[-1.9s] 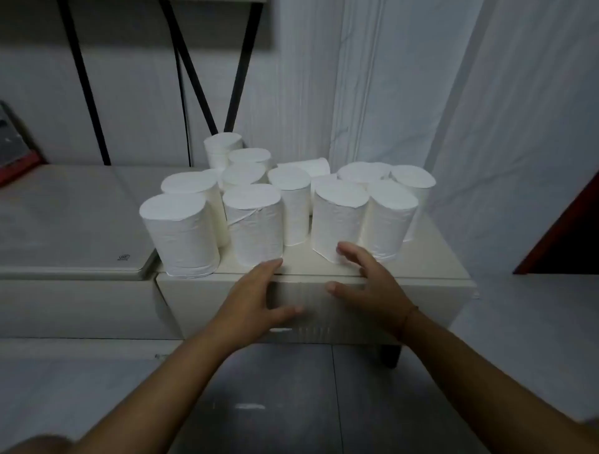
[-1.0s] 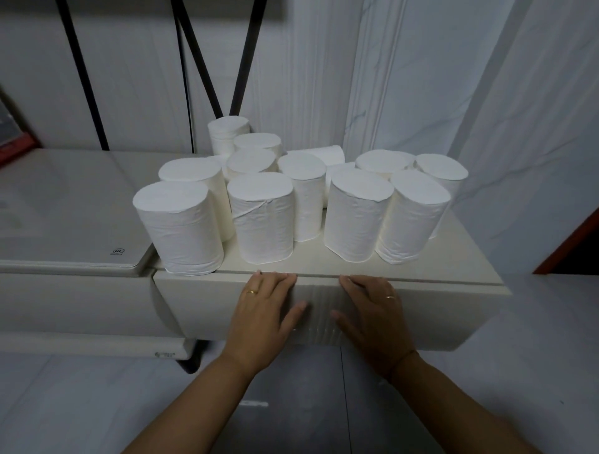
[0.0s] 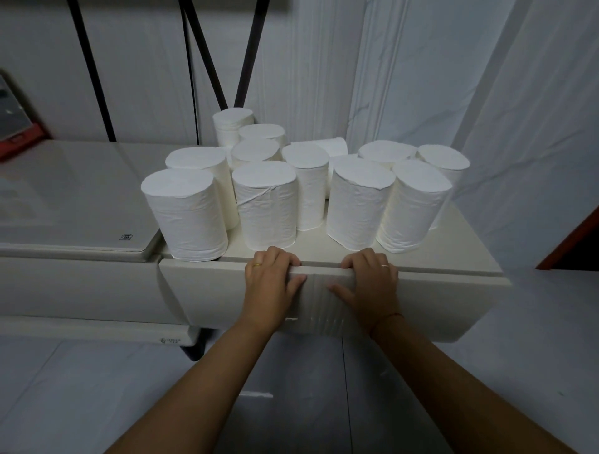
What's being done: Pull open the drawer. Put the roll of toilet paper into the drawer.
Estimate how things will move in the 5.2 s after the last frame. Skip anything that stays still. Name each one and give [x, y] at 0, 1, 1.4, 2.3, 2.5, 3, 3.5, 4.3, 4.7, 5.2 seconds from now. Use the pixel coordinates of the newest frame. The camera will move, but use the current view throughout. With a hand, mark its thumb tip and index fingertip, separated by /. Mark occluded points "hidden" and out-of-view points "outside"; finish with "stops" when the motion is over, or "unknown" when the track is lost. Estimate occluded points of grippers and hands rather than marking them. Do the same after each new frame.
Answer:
wooden drawer with white front: [322, 301] [330, 355] [326, 367] [328, 393] [327, 396] [322, 387] stops
white toilet paper roll: [267, 205] [267, 205] [267, 205] [267, 205] [267, 205] [267, 205] [267, 205] [263, 214] [237, 314] [240, 313]
left hand: [303, 272]/[298, 264] [303, 381]/[292, 372] [304, 408]/[290, 401] outside outside [283, 422]/[277, 404] [215, 317]/[211, 307] [222, 306]/[214, 296] [207, 327]/[203, 261] [225, 332]/[223, 280]
right hand: [326, 282]/[344, 270] [332, 381]/[353, 369] [338, 410]/[356, 396] outside outside [308, 393]/[321, 360] [259, 219]/[284, 169] [251, 211]/[280, 172] [235, 327]/[250, 270] [250, 327]/[264, 285]

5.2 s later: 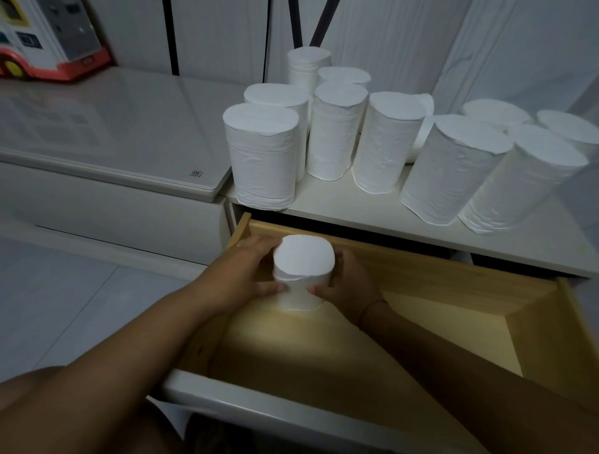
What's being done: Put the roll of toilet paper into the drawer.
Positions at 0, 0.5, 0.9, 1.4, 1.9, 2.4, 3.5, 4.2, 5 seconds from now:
white toilet paper roll: [303, 270] [277, 259] [275, 255] stops
white toilet paper roll: [263, 156] [263, 156] [263, 156] [258, 156] [301, 181] [339, 299] [285, 302] [267, 301] [267, 301]
left hand: [287, 286]/[288, 234] [283, 267]/[281, 224] [285, 272]/[280, 222] [284, 274]/[280, 223] [284, 274]/[281, 222] [285, 271]/[279, 225] stops
right hand: [307, 285]/[324, 246] [270, 273]/[290, 247] [289, 235]/[305, 216] [247, 149]/[285, 118] [292, 192]/[322, 144] [338, 320]/[345, 266] [293, 325]/[299, 286] [295, 280]/[302, 263] [359, 133]/[417, 124]

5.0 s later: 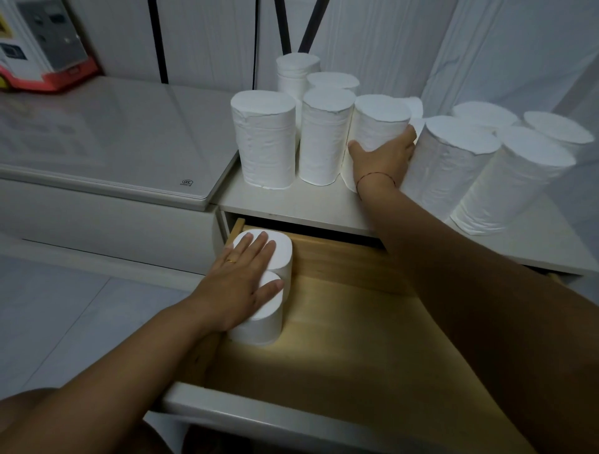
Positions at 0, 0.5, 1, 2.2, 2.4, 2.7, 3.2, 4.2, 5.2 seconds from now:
white toilet paper roll: [376, 139] [387, 200] [370, 311] [309, 363] [282, 359] [243, 361] [226, 360] [241, 359] [241, 359]
white toilet paper roll: [446, 167] [446, 167] [446, 167] [446, 167] [446, 167] [446, 167] [446, 167] [430, 171] [390, 306]
right hand: [350, 138]/[407, 127] [367, 210]/[418, 179] [369, 341]/[383, 279] [329, 345]/[326, 348] [299, 342]/[302, 349] [258, 342]/[259, 349] [248, 339]/[246, 350] [410, 176]/[466, 162] [383, 330]/[406, 279]

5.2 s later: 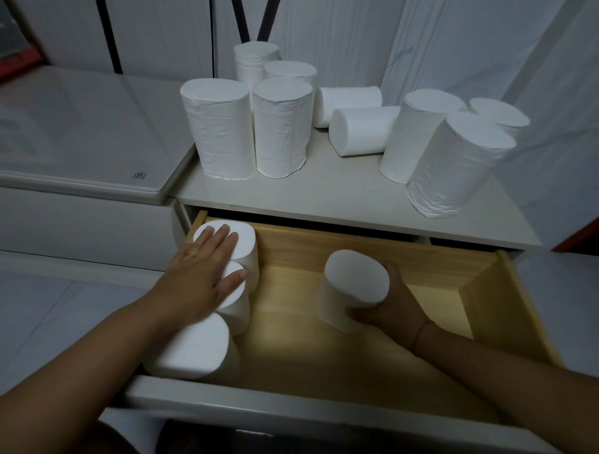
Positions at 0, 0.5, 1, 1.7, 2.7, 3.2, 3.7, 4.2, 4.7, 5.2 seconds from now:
white toilet paper roll: [352, 289] [352, 288] [304, 267] [286, 262] [282, 253] stops
white toilet paper roll: [282, 127] [282, 127] [282, 127] [282, 127] [277, 125] [292, 144] [354, 236] [338, 303] [332, 310] [305, 312]
left hand: [244, 269]/[235, 228] [244, 267]/[235, 227] [253, 269]/[252, 227] [264, 278]/[270, 232] [265, 277]/[269, 232] [264, 278]/[270, 232] [275, 286]/[276, 238] [277, 289]/[276, 238] [278, 290]/[276, 239] [282, 290]/[279, 239]
right hand: [346, 313]/[368, 263] [351, 308]/[363, 260] [311, 286]/[316, 243] [304, 265]/[304, 239] [245, 100]/[302, 65] [269, 126]/[312, 89] [345, 243]/[373, 161] [327, 329]/[342, 255] [348, 325]/[326, 263] [311, 335]/[314, 279]

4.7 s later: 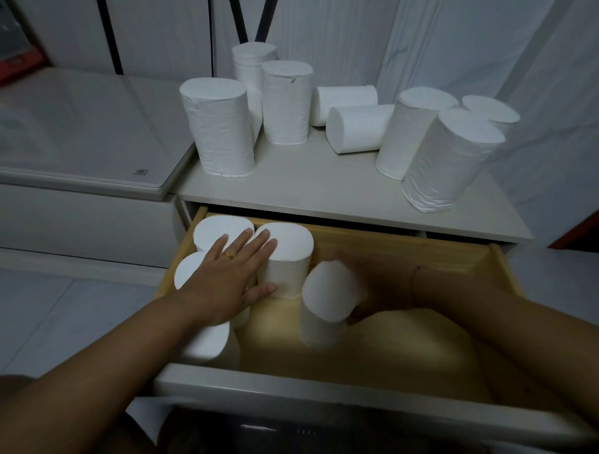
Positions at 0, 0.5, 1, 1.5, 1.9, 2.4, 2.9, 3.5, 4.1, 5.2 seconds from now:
white toilet paper roll: [328, 302] [303, 305] [282, 299] [284, 293] stops
white toilet paper roll: [220, 126] [220, 126] [220, 126] [220, 126] [220, 126] [219, 127] [220, 131] [219, 134] [308, 200] [350, 318]
left hand: [276, 282]/[274, 233] [280, 282]/[277, 233] [270, 274]/[276, 233] stops
right hand: [345, 316]/[323, 256] [308, 326]/[311, 272] [276, 316]/[283, 271] [311, 291]/[297, 269] [242, 166]/[273, 123] [195, 111]/[242, 75] [217, 116]/[249, 94] [195, 113]/[230, 90] [302, 197]/[321, 148] [360, 307]/[346, 291]

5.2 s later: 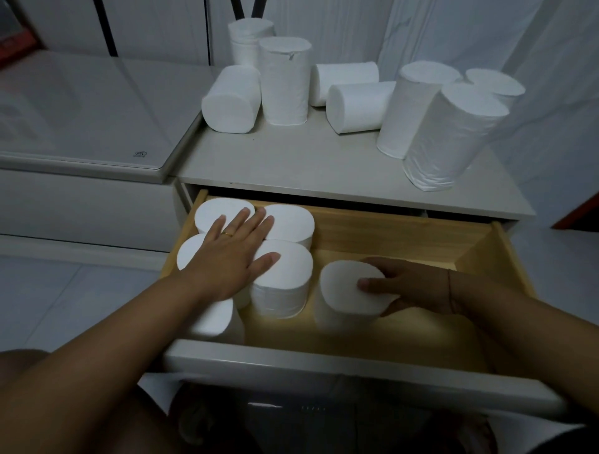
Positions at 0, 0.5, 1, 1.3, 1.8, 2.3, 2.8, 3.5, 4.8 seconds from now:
white toilet paper roll: [351, 295] [340, 322] [280, 323] [269, 322] stops
white toilet paper roll: [454, 137] [454, 137] [454, 137] [454, 137] [454, 137] [454, 136] [431, 148] [366, 254] [337, 245]
left hand: [273, 251]/[271, 211] [274, 253]/[271, 211] [283, 262]/[283, 218] [283, 261]/[283, 217] [284, 260]/[284, 214] [297, 252]/[297, 210] [318, 251]/[315, 210] stops
right hand: [361, 284]/[347, 270] [350, 310]/[344, 310] [297, 314]/[295, 322] [288, 313]/[288, 319] [415, 151]/[449, 136] [434, 134]/[510, 111] [417, 143]/[464, 121] [366, 273]/[373, 220] [346, 263]/[350, 235]

